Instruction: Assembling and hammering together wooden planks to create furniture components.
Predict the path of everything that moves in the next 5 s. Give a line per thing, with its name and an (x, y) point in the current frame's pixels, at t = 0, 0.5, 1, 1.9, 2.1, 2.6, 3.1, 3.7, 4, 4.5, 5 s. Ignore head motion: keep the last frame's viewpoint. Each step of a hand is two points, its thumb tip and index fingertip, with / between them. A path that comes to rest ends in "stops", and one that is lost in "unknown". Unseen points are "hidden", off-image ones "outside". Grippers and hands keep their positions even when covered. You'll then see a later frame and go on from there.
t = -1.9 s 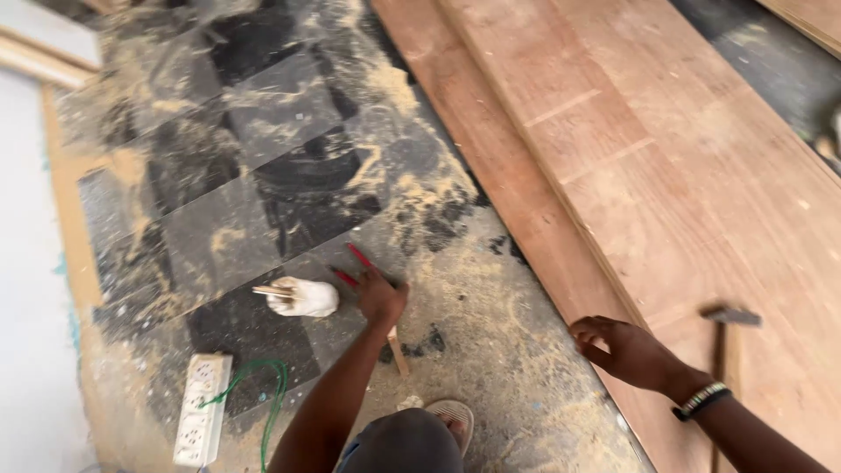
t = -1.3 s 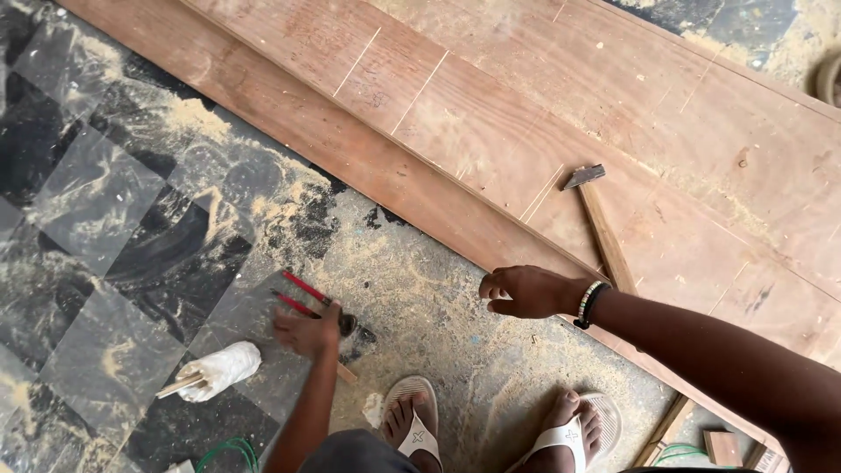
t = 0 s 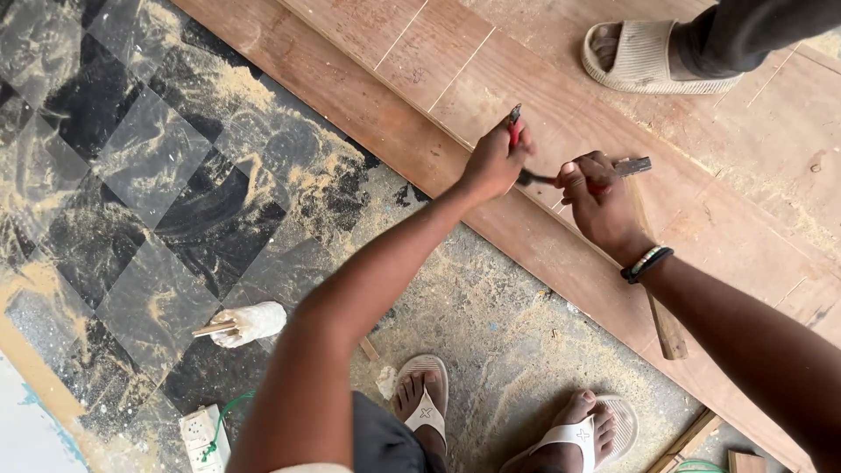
red-handled pincers: (528, 168) (531, 153) (534, 120) (684, 40) (719, 56) stops
hammer with long wooden handle and grey steel head: (652, 263) (652, 263) (652, 263) (652, 263) (652, 263) (742, 264) (786, 283) (784, 219) (787, 181) stops
left hand: (527, 145)/(520, 151) (532, 143)/(535, 142) (476, 114)/(469, 83) (504, 112)/(475, 68) (500, 111)/(471, 64) (464, 94)/(436, 52) (596, 81)/(581, 84) (606, 72)/(592, 82) (597, 76)/(583, 85) (589, 68)/(578, 76) (587, 61)/(573, 71)
right hand: (568, 166)/(561, 185) (559, 142)/(547, 106) (538, 108)/(523, 124) (603, 70)/(601, 60) (640, 105)/(659, 72) (698, 274)/(729, 241) (745, 274)/(784, 229) (781, 201)/(801, 193) outside (681, 31)/(681, 6) outside

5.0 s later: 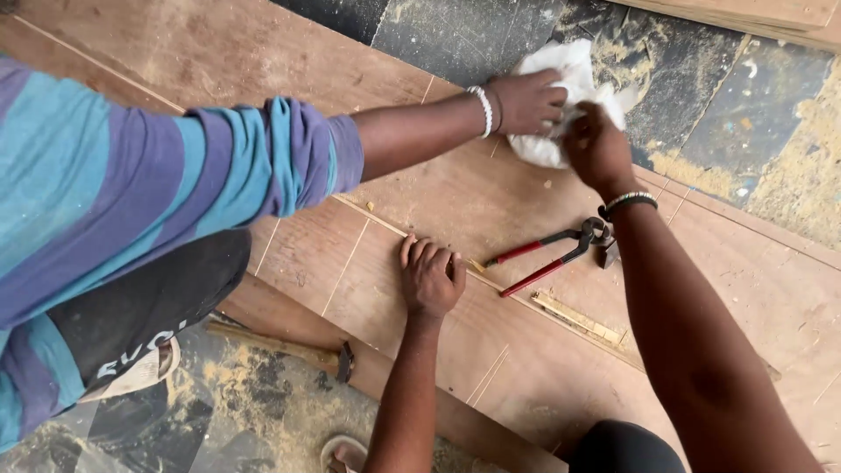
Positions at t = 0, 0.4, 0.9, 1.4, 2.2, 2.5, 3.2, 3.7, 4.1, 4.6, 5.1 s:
hammer with long wooden handle and grey steel head: (612, 250) (612, 250) (612, 250) (612, 250) (612, 250) (612, 250) (612, 250) (612, 250) (703, 297) outside outside
crumpled white bag of nails: (568, 99) (281, 401) stops
small metal nail: hidden hidden hidden hidden hidden hidden (739, 418) (617, 415) (547, 427) (703, 457) (718, 440)
left hand: (458, 256)/(450, 259) (461, 260)/(453, 266) (468, 263)/(459, 269) (462, 267)/(454, 272) (459, 256)/(445, 262) (463, 251)/(446, 256) (616, 434)/(634, 371) (591, 380)/(590, 369) (537, 400)/(539, 386) (679, 428)/(681, 416) (694, 408)/(696, 401)
right hand: (570, 144)/(580, 118) (607, 259)/(640, 225) (651, 164)/(667, 151) (647, 99)/(651, 102) (595, 357)/(604, 351) (599, 355)/(607, 351) (714, 397)/(708, 392) (605, 400)/(607, 388) (717, 337)/(742, 331) outside outside

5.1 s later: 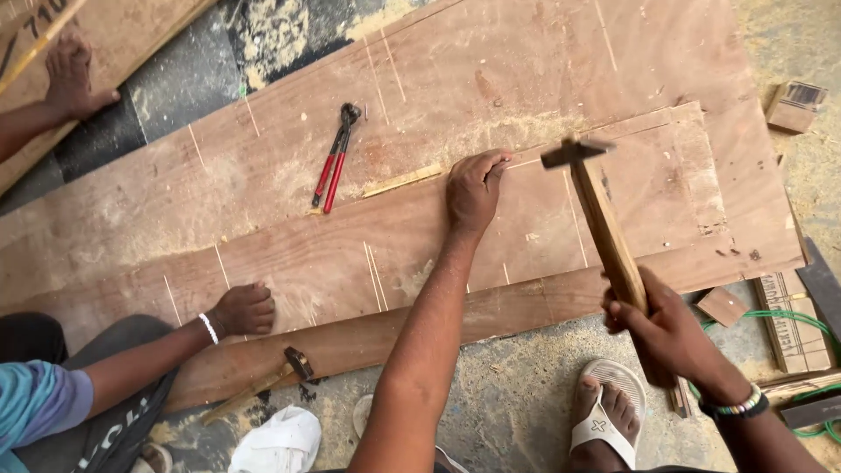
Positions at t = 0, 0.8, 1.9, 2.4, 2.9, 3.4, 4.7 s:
hammer with long wooden handle and grey steel head: (615, 256) (571, 239) (617, 242) (666, 190) (588, 225) (637, 259) (580, 296)
small metal nail: (507, 160) (505, 157) (528, 164) stops
left hand: (503, 163)/(503, 157) (499, 162)/(497, 156) (501, 176)/(480, 157) (491, 191)/(474, 165) (492, 194)/(479, 167) (493, 195)/(481, 169) (492, 199)/(485, 174)
right hand: (609, 305)/(603, 286) (575, 288)/(588, 245) (598, 289)/(595, 257) (609, 264)/(614, 228) (517, 292)/(521, 277) (534, 294)/(539, 285) (511, 301)/(512, 293)

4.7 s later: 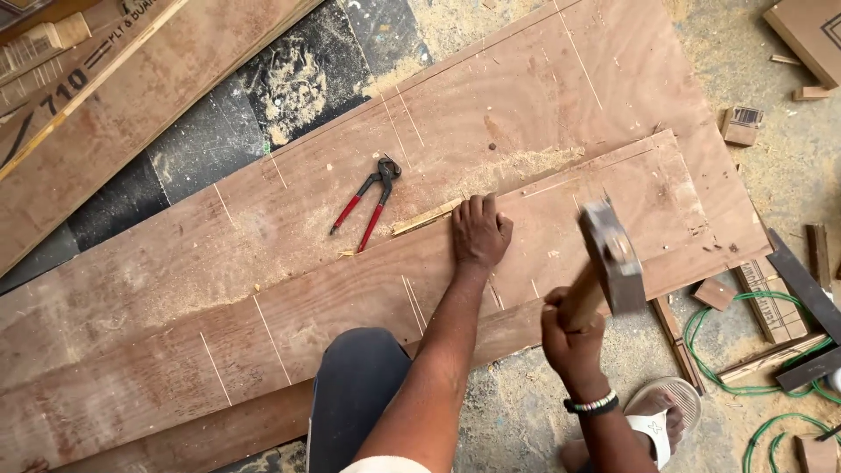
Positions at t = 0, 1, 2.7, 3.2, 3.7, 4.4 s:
hammer with long wooden handle and grey steel head: (591, 289) (590, 225) hidden (429, 281) (375, 302) (444, 249)
left hand: (499, 215)/(487, 194) (469, 216)/(458, 198) (255, 324)/(232, 317) (255, 320)/(249, 313) (261, 314)/(249, 311) (265, 307)/(254, 304)
right hand: (543, 303)/(542, 296) (595, 279)/(605, 268) unknown

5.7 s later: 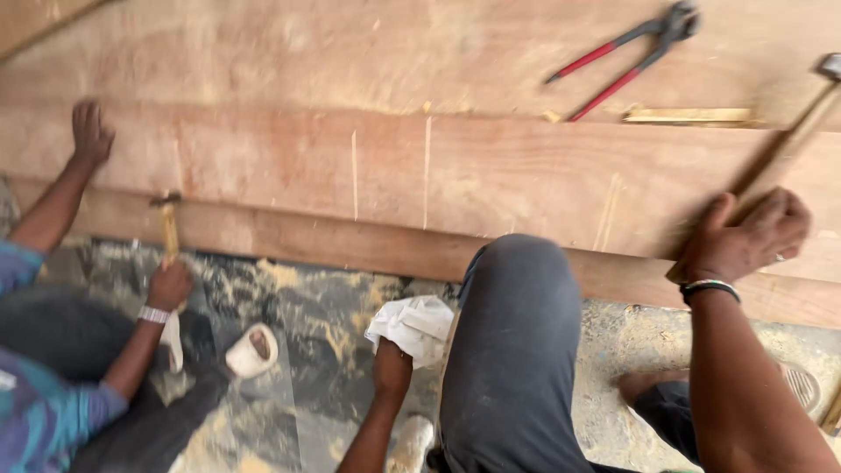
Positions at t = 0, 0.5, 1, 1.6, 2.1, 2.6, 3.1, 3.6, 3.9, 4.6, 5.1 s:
hammer with long wooden handle and grey steel head: (769, 164) (786, 172) (779, 173) (794, 157) (802, 150) (790, 164) (748, 175) (589, 218) (550, 168) (502, 170) (492, 182)
crumpled white bag of nails: (411, 328) (409, 327) (406, 325) (391, 333) (371, 345) stops
small metal nail: hidden hidden hidden (507, 174) (497, 160) stops
small metal nail: hidden hidden hidden hidden (471, 181) (468, 170) (461, 123) (445, 117) (441, 121) (436, 120) (432, 120)
right hand: (725, 213)/(764, 197) (738, 198)/(792, 193) (733, 195)/(786, 187) (743, 195)/(783, 187) (746, 194)/(786, 186) (759, 209)/(804, 192) (721, 218)/(746, 197) (589, 259)/(588, 238) (554, 219)/(547, 191) (513, 212)/(507, 157) (502, 214)/(496, 163)

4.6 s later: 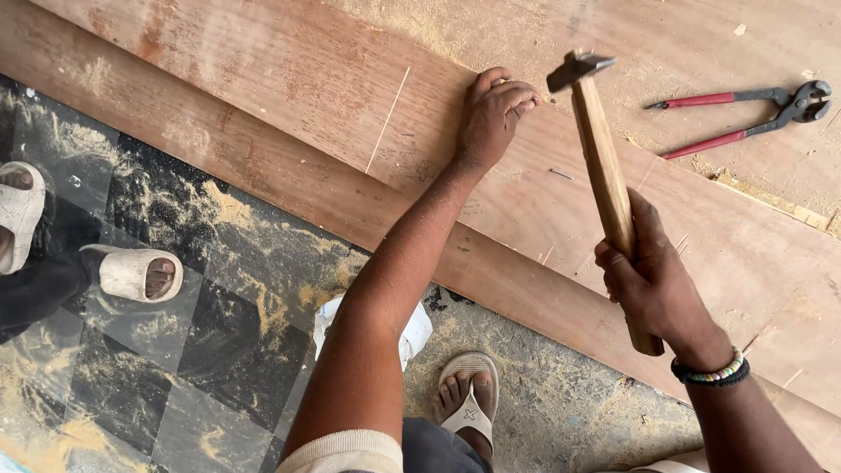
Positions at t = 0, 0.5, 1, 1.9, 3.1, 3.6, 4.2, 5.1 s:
hammer with long wooden handle and grey steel head: (611, 200) (593, 208) (599, 193) (712, 169) (745, 180) (599, 187) (638, 178) (705, 264)
left hand: (532, 105)/(536, 97) (525, 102)/(530, 93) (524, 98)/(526, 90) (500, 80)/(493, 79) (491, 75)/(484, 74) (496, 74)/(486, 73) (500, 75)/(489, 76) (524, 91)/(508, 81)
right hand: (604, 252)/(620, 188) (588, 248)/(607, 188) (591, 244)/(602, 197) (624, 251)/(628, 224) (645, 230)/(647, 222) (611, 231)/(624, 227) (612, 233)/(617, 225) (684, 306)/(684, 309)

